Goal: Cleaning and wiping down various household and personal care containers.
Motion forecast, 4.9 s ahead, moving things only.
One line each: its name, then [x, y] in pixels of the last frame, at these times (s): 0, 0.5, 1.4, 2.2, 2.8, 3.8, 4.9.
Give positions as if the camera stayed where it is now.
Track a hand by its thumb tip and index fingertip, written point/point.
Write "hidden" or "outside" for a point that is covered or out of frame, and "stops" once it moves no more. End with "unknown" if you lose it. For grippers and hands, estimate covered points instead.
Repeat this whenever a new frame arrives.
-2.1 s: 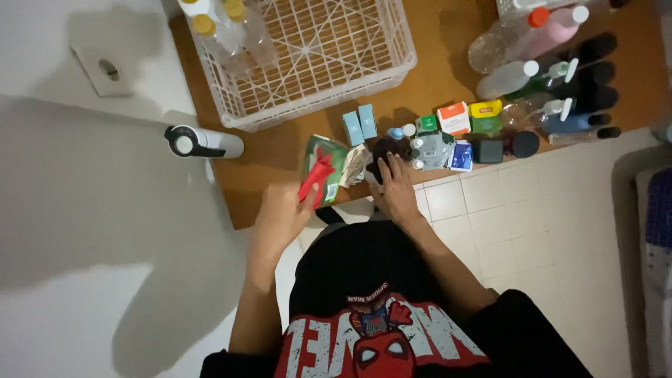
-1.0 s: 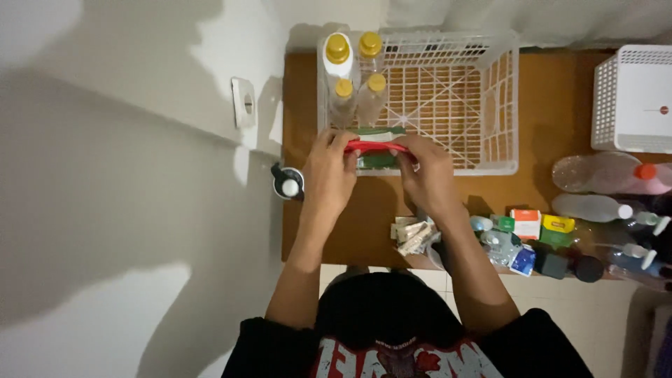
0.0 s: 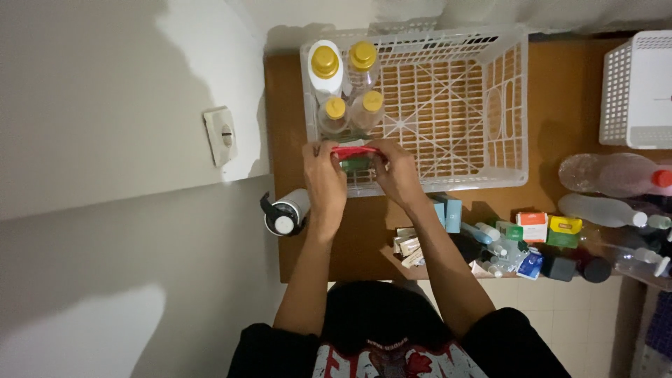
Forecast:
clear bottle with orange cap: [609, 174] [609, 174] [609, 174] [609, 181] [630, 225] [405, 292] [439, 302]
dark wiping cloth: [466, 247] [466, 247] [466, 247] [466, 247] [466, 247] [466, 253] [483, 292]
left hand: [333, 157]/[334, 144] [338, 171]/[327, 141] [593, 266]/[603, 252] [652, 211]/[668, 176] outside [451, 361]/[411, 300] outside/[461, 332]
right hand: [371, 155]/[370, 143] [386, 174]/[393, 146] [627, 277]/[634, 268] outside outside [465, 302]/[477, 283] outside/[529, 334]

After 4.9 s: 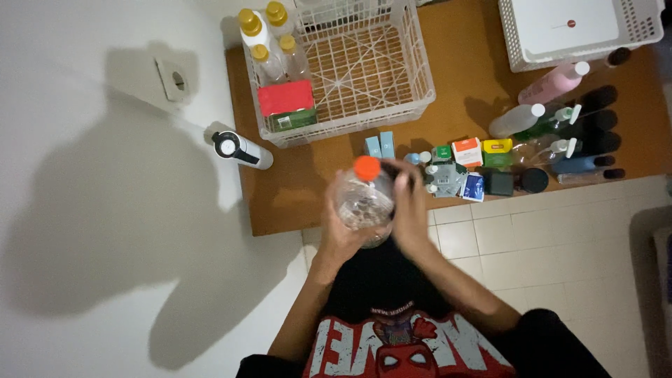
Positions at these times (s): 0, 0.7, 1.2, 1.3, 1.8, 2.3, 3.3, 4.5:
clear bottle with orange cap: [365, 202] [374, 195] [381, 210] [380, 207] [367, 197] [321, 183] [365, 212] [323, 173]
dark wiping cloth: [395, 176] [404, 160] [389, 146] [393, 142] [388, 161] [377, 200] [381, 152] [382, 203]
left hand: [386, 232]/[341, 174] [391, 222]/[356, 164] [396, 235]/[369, 172] [392, 224]/[363, 171] [362, 209]/[345, 177] [343, 199]/[287, 178] [352, 210]/[351, 185] [352, 190]/[286, 167]
right hand: [403, 173]/[391, 157] [413, 154]/[396, 144] [370, 140]/[370, 134] [379, 134]/[379, 124] [386, 155]/[382, 129] [382, 188]/[375, 172] [352, 159]/[355, 153] [391, 196]/[377, 191]

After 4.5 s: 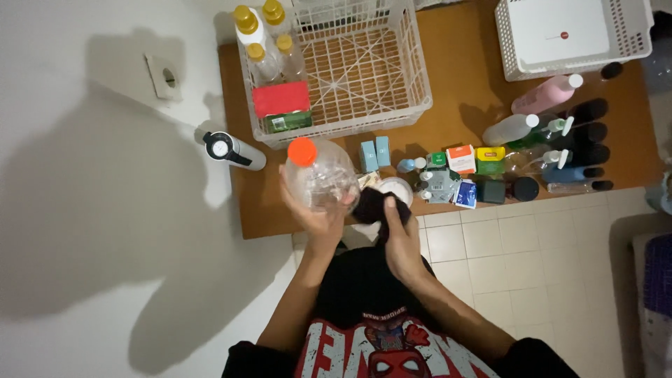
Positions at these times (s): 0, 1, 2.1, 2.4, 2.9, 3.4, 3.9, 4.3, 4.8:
clear bottle with orange cap: [320, 178] [352, 205] [354, 232] [359, 225] [323, 193] [311, 189] [323, 203] [328, 207] [350, 159]
dark wiping cloth: [378, 208] [368, 174] [367, 176] [377, 168] [370, 216] [361, 210] [405, 199] [400, 195] [400, 188]
left hand: [350, 196]/[282, 171] [356, 209]/[343, 180] [321, 212]/[384, 219] [349, 232]/[359, 194] [351, 214]/[291, 180] [327, 196]/[299, 179] [333, 213]/[309, 189] [340, 223]/[305, 188] [360, 179]/[321, 134]
right hand: [388, 202]/[373, 196] [353, 181]/[358, 148] [354, 183]/[349, 167] [358, 169]/[362, 162] [374, 193]/[357, 184] [356, 224]/[361, 200] [396, 202]/[417, 184] [392, 206]/[409, 183] [344, 177]/[375, 129]

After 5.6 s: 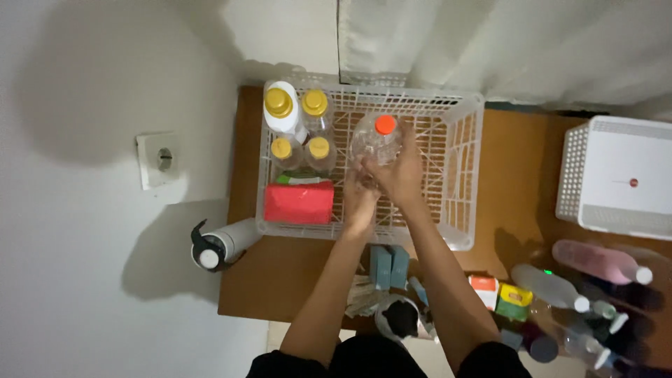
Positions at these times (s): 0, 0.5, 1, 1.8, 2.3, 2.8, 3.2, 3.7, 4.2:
clear bottle with orange cap: [376, 142] [362, 133] [360, 126] stops
dark wiping cloth: [401, 317] [401, 317] [401, 317] [401, 317] [401, 317] [401, 317] [404, 319] [408, 322] [390, 327]
frosted bottle with white cap: [548, 287] [548, 287] [548, 287] [548, 287] [548, 287] [547, 276] [572, 321] [363, 329] [331, 335]
left hand: [381, 180]/[365, 155] [366, 161]/[358, 146] [360, 151]/[353, 142] [407, 299]/[413, 284] [511, 342]/[521, 329] [550, 306]/[562, 279] [595, 370]/[622, 325] outside/[376, 332] [329, 369]/[330, 323]
right hand: [365, 160]/[402, 119] [352, 146]/[383, 109] [350, 144]/[385, 105] [443, 334]/[457, 316] [571, 357]/[590, 347] [587, 309]/[607, 297] outside outside/[447, 361] outside/[399, 377]

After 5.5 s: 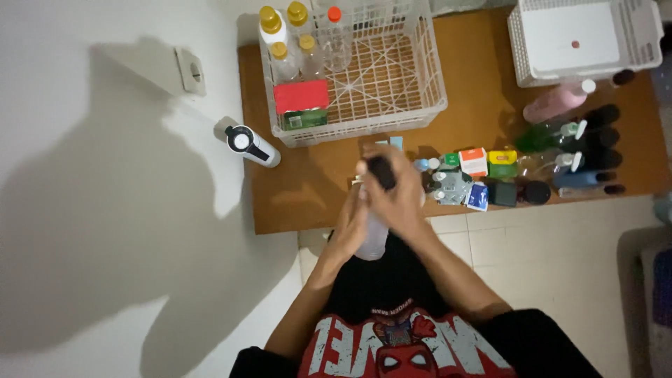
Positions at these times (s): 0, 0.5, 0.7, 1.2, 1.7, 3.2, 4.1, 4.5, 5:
dark wiping cloth: [381, 172] [389, 162] [355, 209] [375, 201] [392, 161] [395, 166] [392, 215] [421, 188] [413, 182]
frosted bottle with white cap: [371, 223] [370, 214] [326, 164] [354, 176] [381, 212] [386, 216] [358, 182] [363, 189] [362, 178]
left hand: [361, 192]/[368, 176] [362, 184]/[379, 189] [315, 171]/[315, 159] [361, 193]/[347, 164] [387, 196]/[376, 177] [374, 181]/[412, 208] [374, 193]/[338, 172] [377, 198]/[351, 177] [376, 188]/[350, 165]
right hand: [363, 169]/[372, 151] [386, 156]/[384, 142] [358, 205]/[366, 172] [386, 191]/[390, 163] [385, 156]/[386, 149] [402, 147]/[400, 142] [403, 200]/[400, 197] [416, 192]/[433, 178] [407, 191]/[429, 172]

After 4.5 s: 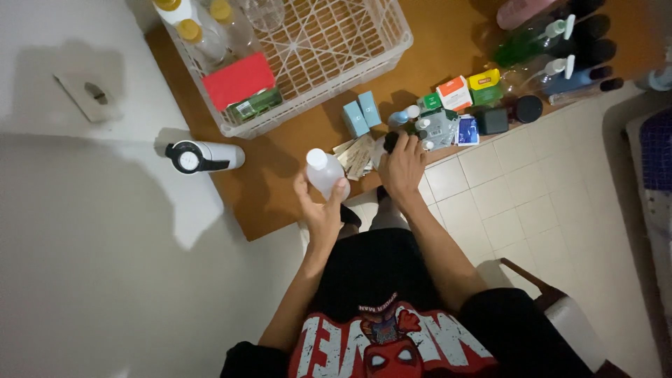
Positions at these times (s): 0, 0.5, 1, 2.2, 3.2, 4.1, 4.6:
frosted bottle with white cap: [327, 174] [324, 164] [313, 70] [272, 17] [279, 18] stops
pink bottle with white cap: [522, 11] [522, 11] [522, 11] [522, 11] [522, 11] outside outside
left hand: [344, 183]/[310, 166] [339, 173]/[305, 153] [319, 85]/[284, 55] [273, 27]/[277, 31] [370, 59]/[373, 47] outside outside
right hand: [386, 155]/[401, 135] [377, 159]/[395, 133] [307, 85]/[315, 32] [265, 20]/outside [411, 44]/[416, 23] outside outside

